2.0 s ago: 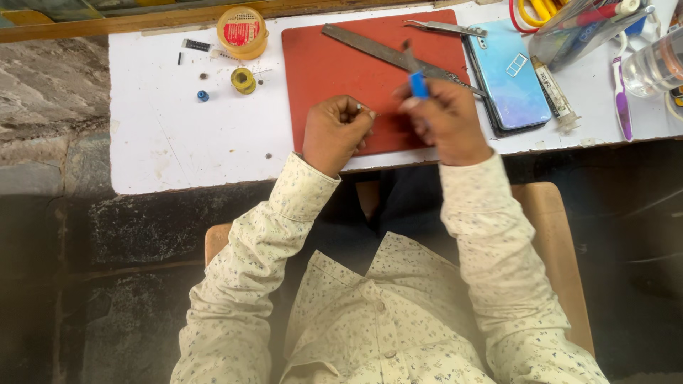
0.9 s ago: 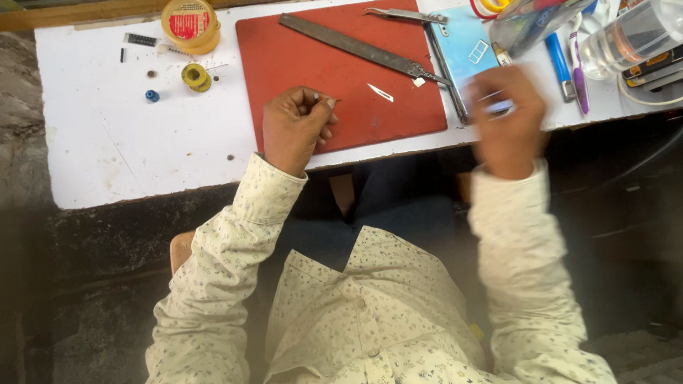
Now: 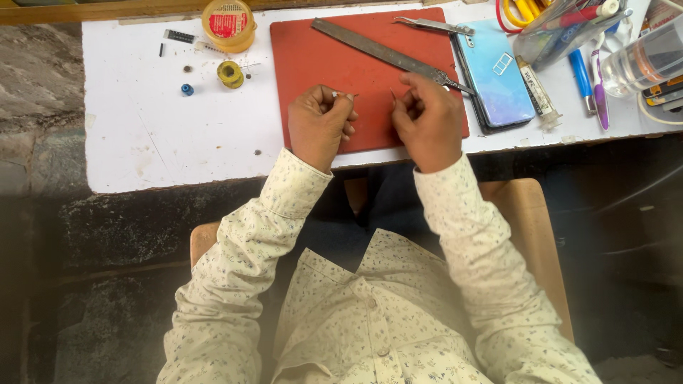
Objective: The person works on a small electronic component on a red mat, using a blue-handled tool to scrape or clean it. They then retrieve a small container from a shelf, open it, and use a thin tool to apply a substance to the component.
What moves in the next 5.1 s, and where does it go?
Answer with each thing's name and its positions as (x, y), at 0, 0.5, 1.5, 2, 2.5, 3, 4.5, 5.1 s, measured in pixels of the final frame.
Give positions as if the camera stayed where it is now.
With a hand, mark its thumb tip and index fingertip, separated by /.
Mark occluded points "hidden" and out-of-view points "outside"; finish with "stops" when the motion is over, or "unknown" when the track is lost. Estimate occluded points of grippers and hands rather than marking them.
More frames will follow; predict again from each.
small scalpel blade: (395, 99) (363, 101) stops
right hand: (399, 105)/(403, 84) (370, 107)/(371, 104) (362, 109)/(365, 105) stops

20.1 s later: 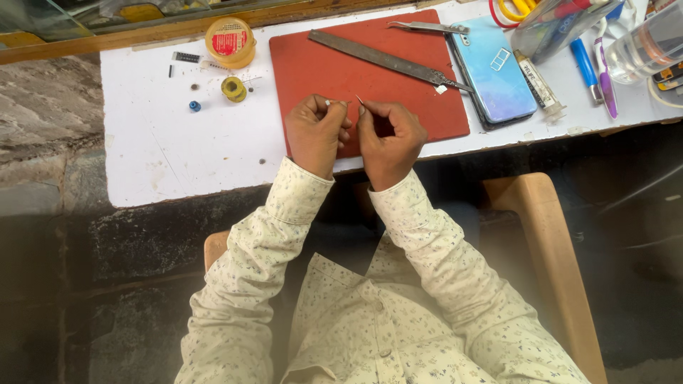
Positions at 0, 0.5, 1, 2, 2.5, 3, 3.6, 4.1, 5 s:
small scalpel blade: (361, 101) (416, 91) (371, 98) (381, 90) (385, 85) (374, 99) (373, 107) (374, 105) (400, 86)
tiny electronic component: (331, 102) (332, 99) (358, 106) (340, 104) (338, 104) (342, 107) (348, 113) (349, 112) (342, 107)
left hand: (342, 102)/(340, 114) (343, 99)/(342, 111) (359, 108)/(359, 115) (351, 105)/(348, 116) (349, 105)/(347, 117) (352, 111)/(348, 119) (356, 117)/(352, 125) (358, 115)/(354, 125) (354, 108)/(351, 120)
right hand: (365, 109)/(366, 108) (420, 100)/(426, 88) (367, 103)/(364, 106) (391, 91)/(381, 98) (395, 97)/(384, 92) (366, 124)/(366, 110) (369, 123)/(368, 118) (369, 122)/(368, 117) (395, 106)/(393, 93)

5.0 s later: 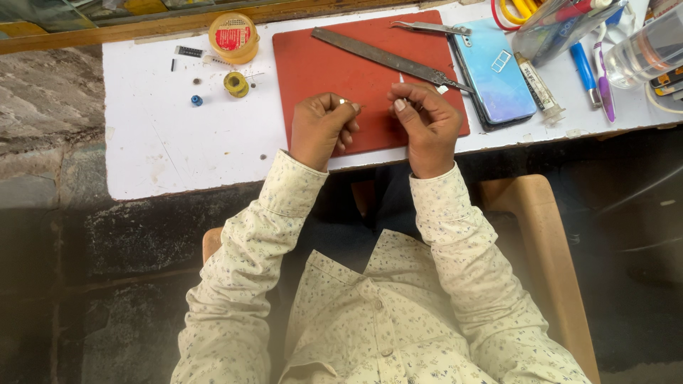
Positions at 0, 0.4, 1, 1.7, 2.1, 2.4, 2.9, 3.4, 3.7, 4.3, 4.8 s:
small scalpel blade: (402, 82) (382, 94) (380, 96) (380, 97) (380, 97) (380, 97) (380, 97) (379, 97) (382, 96) stops
tiny electronic component: (344, 101) (349, 102) (350, 104) (354, 104) (354, 104) (353, 104) (352, 104) (352, 105) (354, 108) (358, 113) (358, 114)
left hand: (356, 103)/(352, 115) (359, 105)/(355, 118) (361, 107)/(356, 118) (360, 107)/(357, 120) (361, 108)/(357, 120) (360, 107)/(356, 120) (360, 107)/(356, 119) (360, 108)/(356, 121) (365, 110)/(363, 119) (371, 118)/(373, 115) (373, 117)/(376, 115)
right hand: (397, 102)/(395, 89) (376, 115)/(375, 103) (376, 111)/(375, 106) (375, 111)/(375, 107) (376, 112)/(374, 107) (377, 111)/(375, 107) (378, 111)/(375, 107) (377, 112)/(375, 109) (379, 110)/(377, 107) stops

